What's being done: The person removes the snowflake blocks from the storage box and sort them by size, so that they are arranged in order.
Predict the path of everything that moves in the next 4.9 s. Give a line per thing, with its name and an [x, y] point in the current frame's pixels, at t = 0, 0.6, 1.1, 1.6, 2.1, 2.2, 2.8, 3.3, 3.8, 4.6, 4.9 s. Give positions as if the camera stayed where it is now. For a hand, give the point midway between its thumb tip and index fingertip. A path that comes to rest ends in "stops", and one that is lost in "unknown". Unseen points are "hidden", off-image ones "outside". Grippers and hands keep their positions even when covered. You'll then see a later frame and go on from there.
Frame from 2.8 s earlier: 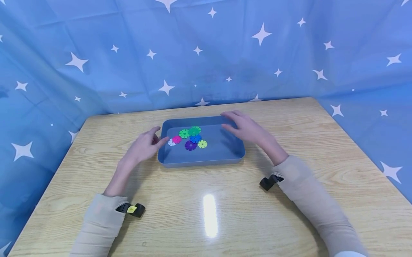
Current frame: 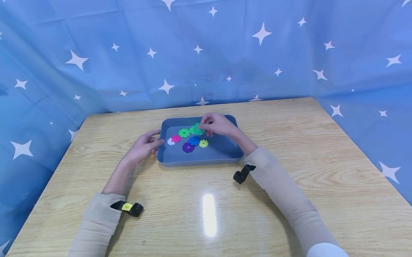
dark green snowflake block: [198, 129] [219, 118] [236, 115] [242, 123] [239, 127] stops
right hand: [205, 127] [226, 115] [244, 114] [250, 121] [248, 125] [249, 125] [248, 121] [241, 115] [227, 117] [197, 133] [193, 137]

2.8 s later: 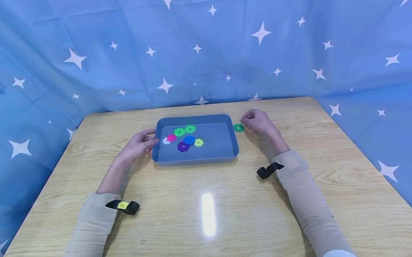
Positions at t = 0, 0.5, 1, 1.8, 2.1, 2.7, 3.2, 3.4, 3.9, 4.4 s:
blue snowflake block: [189, 141] [189, 141] [189, 141] [189, 141] [188, 140] [189, 140] [190, 134] [193, 130] [208, 121] [228, 116]
right hand: [248, 120] [240, 114] [226, 116] [197, 132] [192, 137] [194, 140] [195, 133] [199, 130] [215, 124] [234, 115]

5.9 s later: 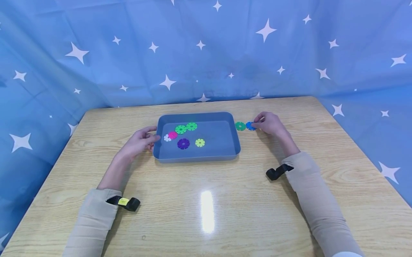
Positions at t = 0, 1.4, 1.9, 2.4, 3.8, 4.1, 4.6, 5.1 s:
purple snowflake block: [183, 143] [183, 143] [183, 143] [183, 143] [193, 137] [204, 127] [226, 116] [246, 112]
right hand: [259, 123] [221, 119] [204, 125] [188, 136] [199, 137] [209, 127] [231, 116] [251, 113]

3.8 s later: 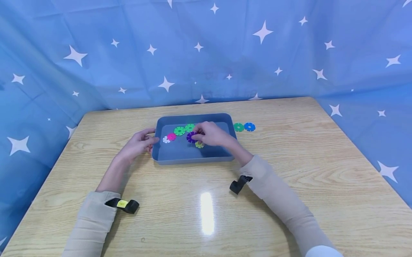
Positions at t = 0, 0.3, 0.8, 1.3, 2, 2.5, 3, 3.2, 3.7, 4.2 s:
purple snowflake block: [192, 138] [203, 128] [224, 117] [244, 113] [261, 123] [261, 126] stops
right hand: [198, 138] [208, 128] [230, 117] [249, 114] [267, 122] [268, 123] [268, 123] [268, 121] [252, 117] [229, 119]

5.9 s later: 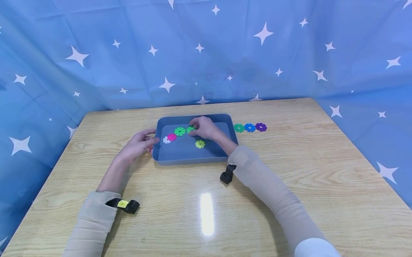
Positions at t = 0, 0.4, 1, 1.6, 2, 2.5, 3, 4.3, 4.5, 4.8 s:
light green snowflake block: [191, 130] [192, 131] [193, 130] [198, 129] [211, 120] [234, 115] [260, 117] [272, 126] stops
right hand: [193, 130] [194, 133] [195, 130] [201, 124] [215, 116] [239, 110] [266, 113] [281, 125] stops

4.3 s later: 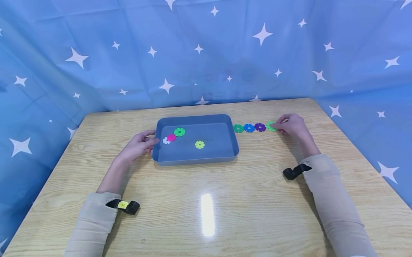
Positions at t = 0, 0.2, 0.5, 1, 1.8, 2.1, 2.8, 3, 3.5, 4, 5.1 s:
light green snowflake block: [180, 132] [180, 132] [180, 132] [180, 132] [180, 132] [180, 132] [180, 132] [180, 132] [178, 132] [180, 133] [200, 121]
right hand: [280, 125] [279, 125] [280, 123] [278, 119] [245, 112] [228, 114] [195, 124] [189, 126] [183, 131] [185, 131] [206, 120]

